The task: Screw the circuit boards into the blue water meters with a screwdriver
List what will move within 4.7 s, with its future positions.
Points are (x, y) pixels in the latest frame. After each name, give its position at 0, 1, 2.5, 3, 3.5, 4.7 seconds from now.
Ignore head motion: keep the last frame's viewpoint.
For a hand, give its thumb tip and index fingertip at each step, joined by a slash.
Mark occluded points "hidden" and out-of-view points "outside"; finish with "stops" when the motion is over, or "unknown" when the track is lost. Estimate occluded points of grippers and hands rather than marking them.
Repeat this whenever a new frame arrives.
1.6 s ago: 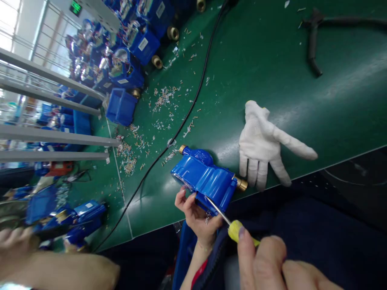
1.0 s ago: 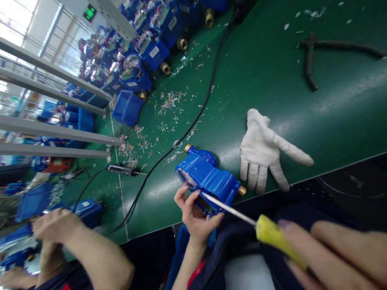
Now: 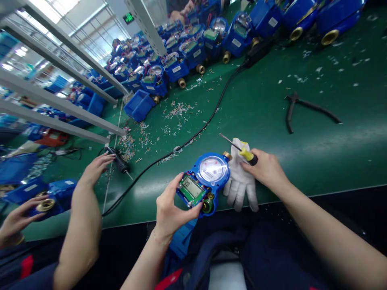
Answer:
blue water meter: (204, 184) (208, 170) (203, 169) (204, 168) (203, 169) (202, 171)
yellow-handled screwdriver: (244, 153) (280, 108) (267, 209) (258, 194) (270, 212) (248, 183)
white work glove: (241, 176) (255, 170) (230, 175) (230, 169) (230, 174) (228, 172)
left hand: (198, 202)/(184, 176) (203, 189)/(197, 168) (217, 204)/(220, 157) (215, 192)/(225, 166) (217, 193)/(224, 170) (215, 193)/(223, 181)
right hand: (243, 163)/(246, 160) (256, 144)/(268, 135) (277, 218)/(276, 213) (266, 195)/(279, 202) (272, 218)/(302, 232) (255, 186)/(267, 185)

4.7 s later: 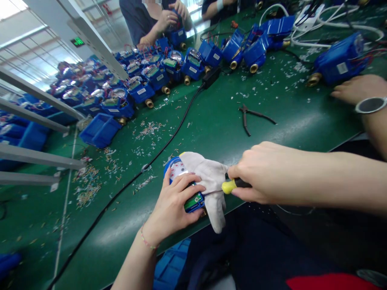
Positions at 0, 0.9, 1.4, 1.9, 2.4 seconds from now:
blue water meter: (184, 187) (180, 187) (176, 186) (178, 186) (175, 200)
yellow-handled screwdriver: (228, 187) (227, 172) (232, 170) (202, 155) (196, 175)
white work glove: (209, 181) (202, 173) (198, 172) (195, 170) (192, 180)
left hand: (202, 206)/(206, 191) (210, 203)/(203, 191) (203, 201)/(197, 189) (195, 204)/(181, 186) (182, 223)/(166, 204)
right hand: (234, 188)/(243, 184) (234, 170)/(235, 165) (238, 166)/(236, 163) (193, 172)/(203, 168) (187, 201)/(196, 193)

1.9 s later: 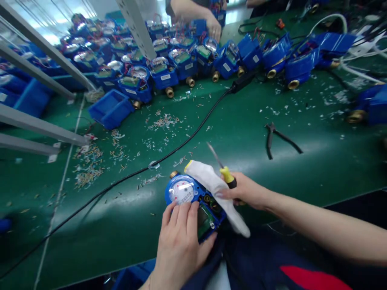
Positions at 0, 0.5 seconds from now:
blue water meter: (193, 201) (189, 218)
yellow-handled screwdriver: (226, 174) (215, 195)
white work glove: (215, 189) (210, 199)
left hand: (209, 227)/(198, 204) (191, 243)/(181, 222)
right hand: (215, 193)/(221, 187) (205, 225)/(210, 213)

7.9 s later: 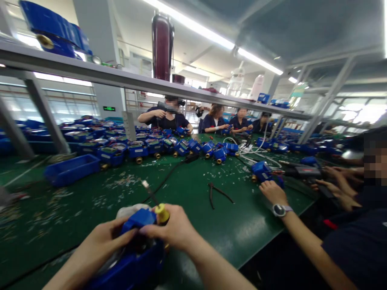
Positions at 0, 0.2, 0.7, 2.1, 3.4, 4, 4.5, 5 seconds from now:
blue water meter: (134, 250) (121, 261) (126, 266) (138, 265) (177, 260) (185, 253) (198, 246) (226, 225)
yellow-handled screwdriver: (161, 213) (180, 197) (180, 218) (190, 250) (211, 251) (216, 248) (226, 243) (259, 249)
right hand: (136, 242)/(147, 225) (163, 202)/(164, 208) (167, 226)/(174, 226) (176, 257)/(181, 262) (200, 257)/(197, 257) (207, 252)/(203, 253) (218, 245)/(215, 248) (239, 255)/(247, 242)

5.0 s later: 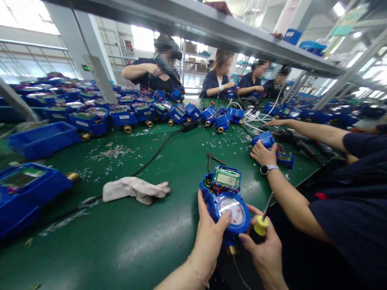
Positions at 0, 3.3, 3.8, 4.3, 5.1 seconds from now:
blue water meter: (225, 201) (233, 136) stops
blue water meter: (27, 197) (27, 197) (27, 197) (27, 197) outside
yellow-handled screwdriver: (261, 224) (181, 171) (178, 171) (174, 174) (166, 179)
white work glove: (134, 190) (134, 190) (134, 190) (134, 190) (140, 183)
right hand: (237, 230)/(247, 215) (178, 179)/(177, 174) (176, 178)/(177, 174) unknown

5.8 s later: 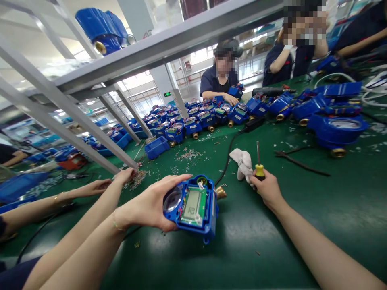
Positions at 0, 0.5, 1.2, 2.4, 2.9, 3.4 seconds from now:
blue water meter: (192, 206) (211, 224) (211, 231) (205, 224) (207, 222) (208, 219)
yellow-handled screwdriver: (259, 171) (254, 175) (283, 199) (272, 240) (259, 227) (261, 220)
white work glove: (243, 164) (240, 167) (235, 188) (245, 230) stops
left hand: (177, 225)/(192, 177) (198, 245)/(200, 200) (188, 223)/(212, 206) (222, 255)/(230, 213) (213, 258)/(233, 223) (217, 250)/(234, 219)
right hand: (248, 177)/(253, 175) (245, 182)/(249, 181) (269, 218)/(274, 212) (273, 251)/(302, 264) (252, 233)/(282, 240) (265, 223)/(284, 234)

